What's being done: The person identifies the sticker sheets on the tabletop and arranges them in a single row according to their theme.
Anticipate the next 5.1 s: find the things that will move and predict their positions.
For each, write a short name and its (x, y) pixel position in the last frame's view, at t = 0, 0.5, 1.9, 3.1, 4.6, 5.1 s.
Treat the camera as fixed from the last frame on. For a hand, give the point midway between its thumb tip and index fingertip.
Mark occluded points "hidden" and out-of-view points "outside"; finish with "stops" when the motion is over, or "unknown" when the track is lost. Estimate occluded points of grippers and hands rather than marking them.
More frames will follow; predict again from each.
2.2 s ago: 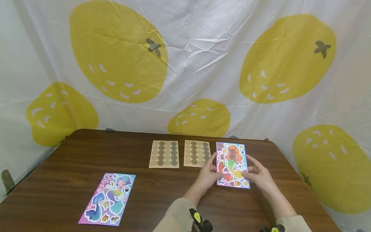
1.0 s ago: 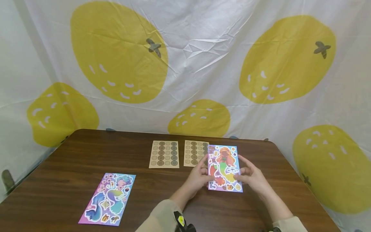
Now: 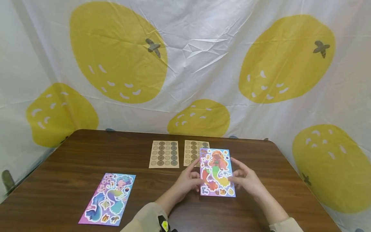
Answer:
red-haired mermaid sticker sheet: (216, 172) (210, 174) (191, 181) (168, 188) (154, 195) (151, 198)
left hand: (204, 167) (197, 167) (179, 172) (157, 177) (144, 184) (143, 186)
right hand: (229, 164) (224, 167) (208, 174) (185, 178) (171, 185) (168, 187)

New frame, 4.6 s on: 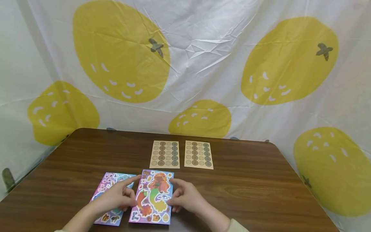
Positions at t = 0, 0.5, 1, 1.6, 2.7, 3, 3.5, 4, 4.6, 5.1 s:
left hand: (145, 184) (144, 186) (144, 187) (145, 188) (144, 187) (145, 186) (145, 186) (147, 186) (146, 175) (150, 166)
right hand: (171, 186) (169, 187) (167, 191) (167, 191) (167, 191) (166, 190) (167, 189) (170, 184) (172, 177) (175, 171)

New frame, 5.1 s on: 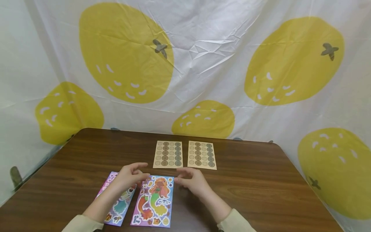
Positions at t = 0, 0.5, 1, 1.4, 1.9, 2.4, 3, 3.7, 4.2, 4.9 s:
left hand: (153, 166) (156, 160) (157, 155) (158, 153) stops
right hand: (179, 171) (181, 163) (184, 158) stops

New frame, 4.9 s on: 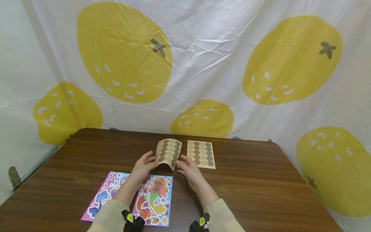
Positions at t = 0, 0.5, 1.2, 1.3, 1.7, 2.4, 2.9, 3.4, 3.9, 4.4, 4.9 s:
brown sheet of round stickers: (168, 151) (168, 152) (169, 154) (169, 154) (170, 155) (170, 157) (170, 157) (172, 160) (176, 162) (180, 166) (183, 170)
left hand: (159, 154) (160, 155) (161, 155) (161, 155) (161, 155) (162, 153) (161, 153) (162, 153) (165, 155) (169, 159) (172, 162)
right hand: (181, 156) (181, 157) (181, 156) (181, 156) (183, 156) (185, 155) (186, 156) (188, 156) (193, 157) (196, 161) (199, 163)

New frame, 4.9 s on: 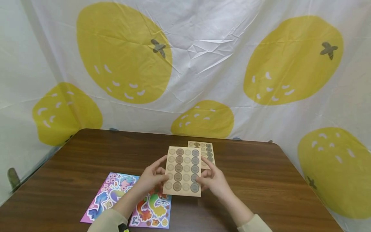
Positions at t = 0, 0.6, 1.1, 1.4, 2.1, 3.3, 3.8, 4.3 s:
brown sheet of round stickers: (183, 171) (188, 174) (191, 177) (193, 180) (195, 185) (197, 193) (198, 196) (202, 198)
left hand: (172, 163) (176, 165) (179, 168) (180, 169) (182, 172) (185, 180) (186, 183) (191, 185)
right hand: (200, 164) (205, 167) (208, 170) (210, 171) (211, 175) (210, 181) (210, 184) (214, 186)

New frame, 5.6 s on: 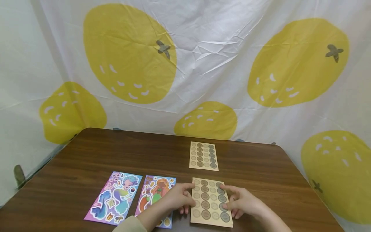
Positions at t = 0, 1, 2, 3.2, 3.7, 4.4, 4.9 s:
left hand: (198, 190) (198, 191) (199, 192) (200, 192) (201, 188) (199, 179) (197, 171)
right hand: (221, 190) (220, 192) (220, 193) (220, 192) (221, 188) (223, 184) (225, 177)

